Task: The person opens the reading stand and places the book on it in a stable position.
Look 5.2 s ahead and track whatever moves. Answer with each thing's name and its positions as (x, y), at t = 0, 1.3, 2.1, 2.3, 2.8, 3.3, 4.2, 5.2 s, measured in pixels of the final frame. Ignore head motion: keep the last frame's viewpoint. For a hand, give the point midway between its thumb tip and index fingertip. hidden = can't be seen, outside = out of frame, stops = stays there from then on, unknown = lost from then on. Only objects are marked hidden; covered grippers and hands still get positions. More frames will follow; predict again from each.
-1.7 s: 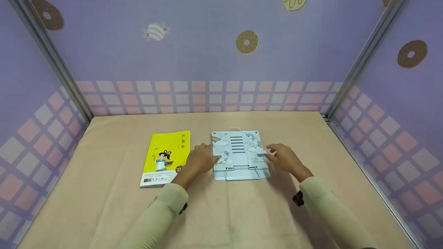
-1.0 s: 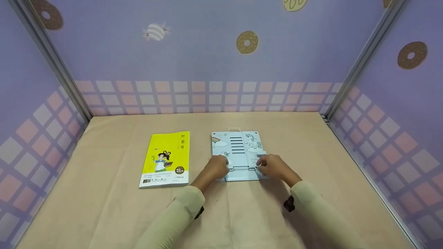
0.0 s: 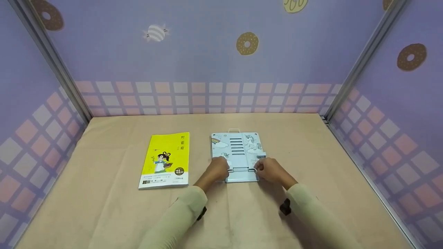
right hand: (254, 169) (256, 169) (266, 148) (263, 148) (261, 150) (261, 151) (264, 147) (266, 150)

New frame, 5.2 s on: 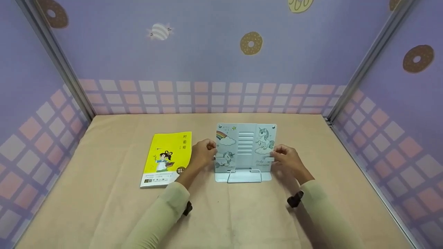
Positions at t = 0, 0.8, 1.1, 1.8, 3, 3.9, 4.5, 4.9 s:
light blue unicorn reading stand: (244, 152) (241, 152) (239, 151) (236, 155) (233, 155) stops
left hand: (214, 146) (214, 134) (218, 130) (230, 124) (238, 119) stops
right hand: (269, 151) (265, 162) (255, 166) (232, 172) (242, 164) (267, 166) (265, 163) (262, 161)

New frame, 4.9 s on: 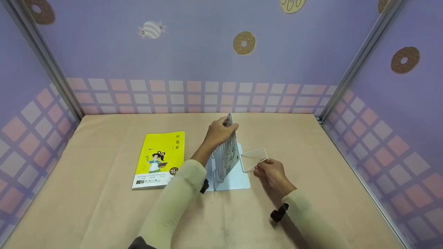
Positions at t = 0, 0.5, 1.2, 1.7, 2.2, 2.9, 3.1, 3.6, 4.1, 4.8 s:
light blue unicorn reading stand: (226, 155) (226, 155) (227, 156) (233, 156) (232, 156) (232, 157) (233, 156) (234, 157) (235, 158) (231, 153)
left hand: (231, 119) (230, 118) (232, 118) (239, 122) (239, 121) (229, 125) (229, 125) (228, 127) (227, 128) (211, 128)
right hand: (256, 161) (245, 160) (235, 162) (236, 160) (236, 160) (231, 173) (228, 173) (231, 167) (232, 169) (248, 167)

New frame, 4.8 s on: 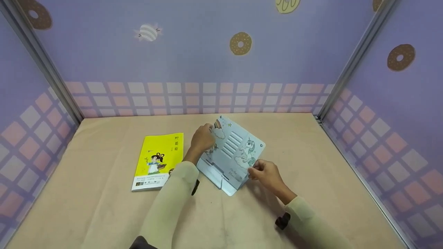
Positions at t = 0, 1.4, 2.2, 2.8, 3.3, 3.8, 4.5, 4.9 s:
yellow book: (160, 161) (160, 161) (160, 161) (160, 161) (160, 161) (160, 160) (164, 159) (165, 149)
left hand: (209, 128) (205, 138) (200, 141) (146, 147) (132, 165) (136, 165) (137, 165) (141, 161)
right hand: (247, 167) (258, 149) (252, 140) (201, 145) (177, 164) (180, 169) (184, 163) (186, 158)

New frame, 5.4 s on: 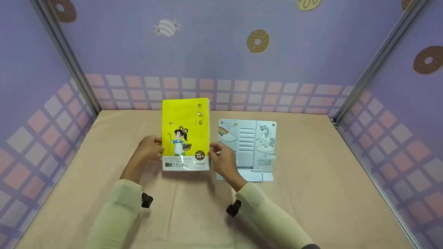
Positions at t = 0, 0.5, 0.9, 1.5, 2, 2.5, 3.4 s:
yellow book: (186, 134) (201, 127) (215, 124) (237, 120) (248, 120) (252, 121) (249, 138)
left hand: (162, 142) (176, 135) (189, 132) (210, 128) (221, 127) (226, 128) (225, 129)
right hand: (207, 146) (223, 139) (235, 136) (253, 133) (264, 131) (268, 132) (268, 136)

